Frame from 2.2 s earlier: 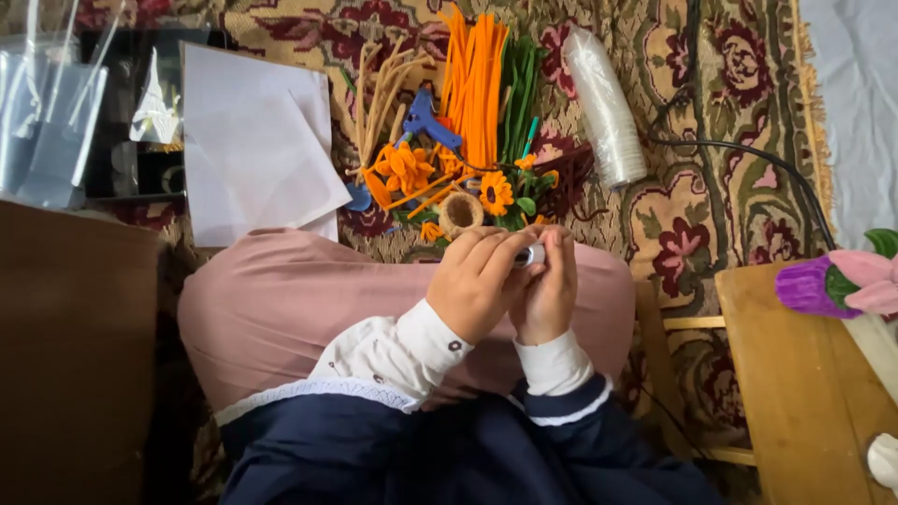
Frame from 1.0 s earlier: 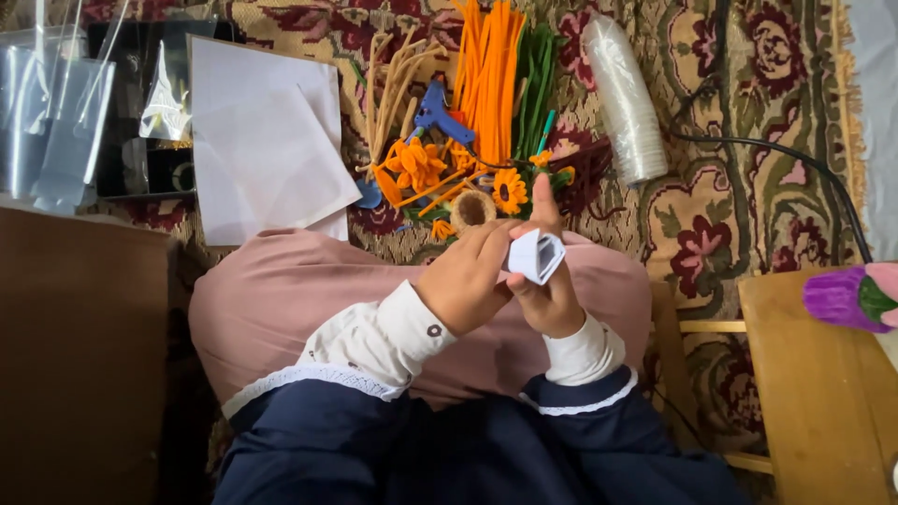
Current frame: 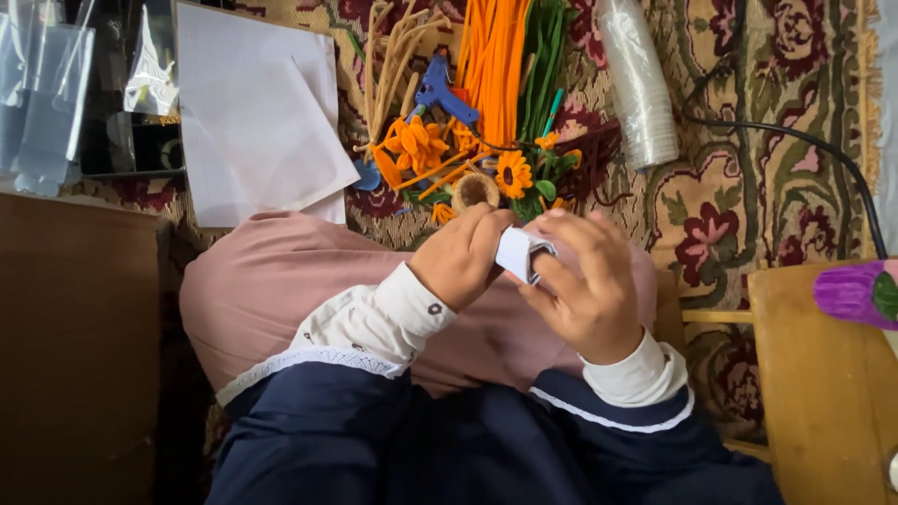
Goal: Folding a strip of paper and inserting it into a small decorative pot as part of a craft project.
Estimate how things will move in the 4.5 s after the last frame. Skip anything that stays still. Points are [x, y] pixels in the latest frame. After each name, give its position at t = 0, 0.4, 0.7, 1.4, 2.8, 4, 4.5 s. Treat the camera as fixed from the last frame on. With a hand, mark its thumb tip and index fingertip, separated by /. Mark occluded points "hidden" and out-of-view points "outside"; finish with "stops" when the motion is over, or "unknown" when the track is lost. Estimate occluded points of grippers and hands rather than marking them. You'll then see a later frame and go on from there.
folded white paper strip: [521, 254] [514, 239] [508, 215] [480, 206] [487, 188] [523, 195] [518, 208]
left hand: [509, 247]/[504, 216] [502, 230]/[495, 210] [486, 193]/[492, 182] [461, 209]/[451, 190] [476, 180]/[476, 154] [492, 208]/[491, 170] [481, 211]/[477, 193]
right hand: [525, 286]/[546, 269] [511, 259]/[532, 269] [500, 234]/[510, 200] [476, 215]/[476, 203] [500, 184]/[498, 173] [539, 185]/[523, 153] [598, 156]/[560, 152]

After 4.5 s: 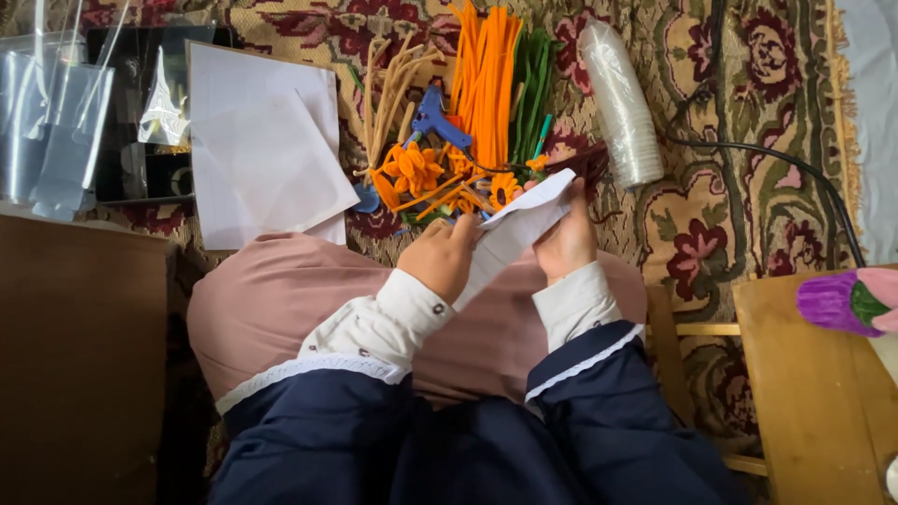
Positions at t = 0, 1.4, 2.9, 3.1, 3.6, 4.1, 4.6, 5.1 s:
folded white paper strip: [514, 233] [510, 229] [474, 182] [473, 177] [467, 196] [444, 191] [486, 223] [507, 243]
left hand: [477, 237]/[473, 220] [487, 224]/[487, 202] [470, 213]/[479, 201] [469, 213]/[480, 210] [427, 183]/[437, 172] [401, 183]/[407, 160] [444, 194]/[461, 181] [492, 217]/[475, 206]
right hand: [588, 182]/[552, 179] [553, 192]/[559, 183] [488, 227]/[482, 184] [487, 232]/[478, 189] [529, 268]/[528, 209] [539, 283]/[524, 245] [493, 248]/[509, 268] [520, 224]/[520, 222]

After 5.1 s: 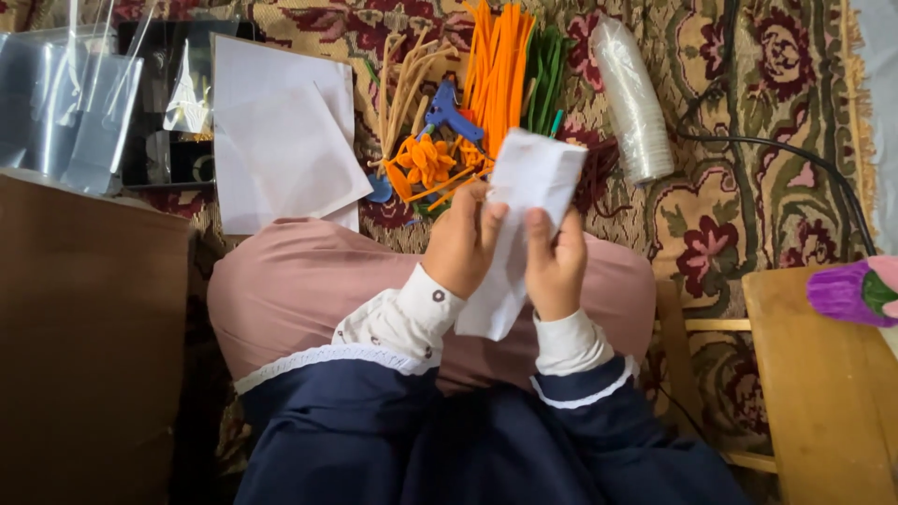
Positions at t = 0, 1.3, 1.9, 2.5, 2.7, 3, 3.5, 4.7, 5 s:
folded white paper strip: [519, 231] [570, 217] [567, 231] [570, 239] [565, 249] [573, 256] [566, 240] [578, 252] [574, 253]
left hand: [506, 205]/[489, 195] [514, 273]/[478, 209] [522, 269]/[526, 232] [509, 276]/[521, 274] [523, 280]/[540, 259] [516, 296]/[530, 291] [504, 277]/[523, 261] [516, 309]/[551, 289] [518, 311]/[552, 287]
right hand: [533, 212]/[533, 211] [638, 184]/[624, 182] [626, 196]/[608, 178] [620, 187]/[610, 166] [622, 196]/[619, 179] [635, 194]/[641, 177] [584, 217]/[591, 181] [648, 196]/[597, 201] [630, 189]/[600, 190]

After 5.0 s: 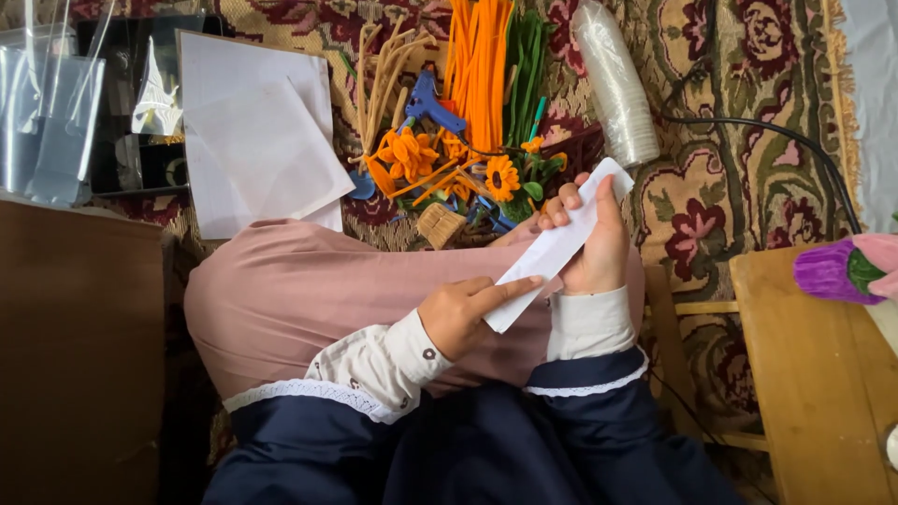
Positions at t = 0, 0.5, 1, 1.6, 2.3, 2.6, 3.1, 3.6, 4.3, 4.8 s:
folded white paper strip: [558, 244] [552, 233] [543, 254] [537, 249] [531, 260] [520, 247] [539, 233] [524, 216] [538, 178] [534, 185]
left hand: [504, 306]/[537, 280] [531, 278]/[509, 244] [522, 276]/[514, 277] [523, 270]/[501, 282] [530, 281]/[514, 261] [515, 254]/[499, 261] [524, 272]/[503, 277] [505, 255]/[486, 266] [508, 251]/[490, 269] [493, 252]/[486, 279]
right hand: [613, 176]/[583, 179] [593, 197]/[554, 202] [607, 185]/[562, 204] [556, 200]/[552, 191] [597, 172]/[563, 183] [525, 212]/[499, 208] [581, 173]/[544, 195] [548, 162]/[536, 155] [505, 207]/[510, 205] [503, 228]/[507, 209]

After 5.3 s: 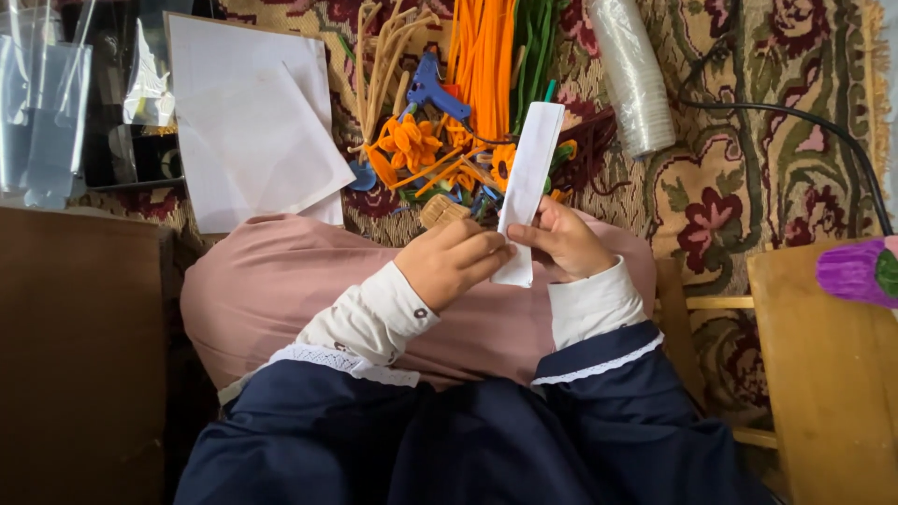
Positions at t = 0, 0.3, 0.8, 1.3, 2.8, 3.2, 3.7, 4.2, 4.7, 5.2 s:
folded white paper strip: [528, 192] [523, 184] [529, 179] [521, 181] [522, 161] [519, 183] [527, 195] [498, 190] [521, 194] [498, 199]
left hand: [504, 255]/[510, 251] [504, 259]/[503, 256] [504, 247]/[502, 225] [497, 252]/[491, 207] [501, 224]/[487, 217] [498, 224]/[503, 206] [500, 221]/[489, 217] [483, 203]/[476, 216] [489, 210]/[507, 202] [492, 192]/[489, 189]
right hand: [509, 225]/[512, 215] [498, 239]/[502, 216] [506, 230]/[502, 216] [497, 246]/[493, 222] [516, 221]/[532, 197] [512, 228]/[509, 215] [512, 234]/[508, 213] [499, 272]/[489, 227] [513, 239]/[508, 232] [481, 296]/[473, 250]

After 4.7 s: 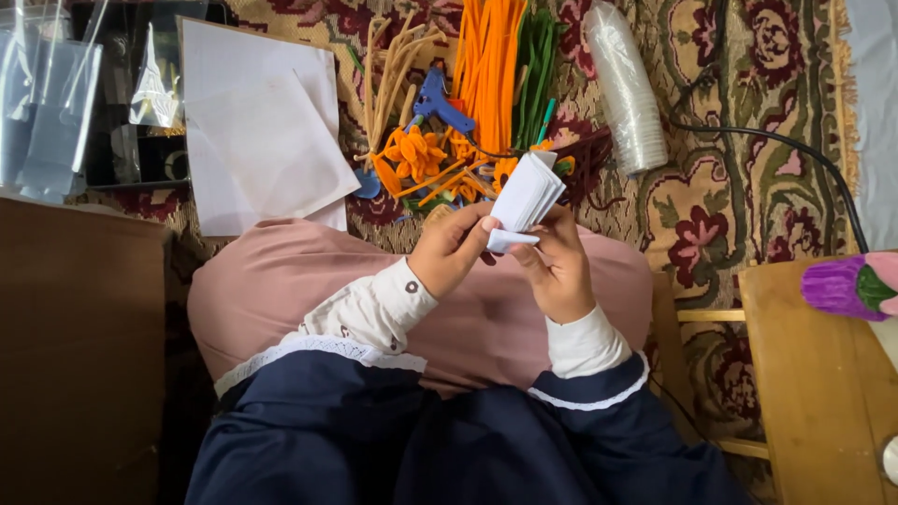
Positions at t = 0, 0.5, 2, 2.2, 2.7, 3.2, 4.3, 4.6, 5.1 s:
folded white paper strip: [523, 205] [501, 208] [543, 198] [542, 204] [549, 205] [552, 214] [537, 239] [540, 240] [514, 241]
left hand: [492, 219]/[509, 212] [495, 202]/[492, 200] [515, 228]/[508, 189] [519, 232]/[509, 205] [519, 234]/[523, 221] [507, 224]/[516, 185] [535, 274]/[516, 238] [543, 272]/[520, 235] [526, 253]/[507, 211]
right hand: [515, 247]/[510, 241] [484, 301]/[476, 256] [540, 220]/[532, 216] [547, 211]/[542, 237] [533, 211]/[525, 251] [533, 228]/[515, 240] [541, 239]/[522, 265] [548, 238]/[518, 248] [531, 247]/[524, 230]

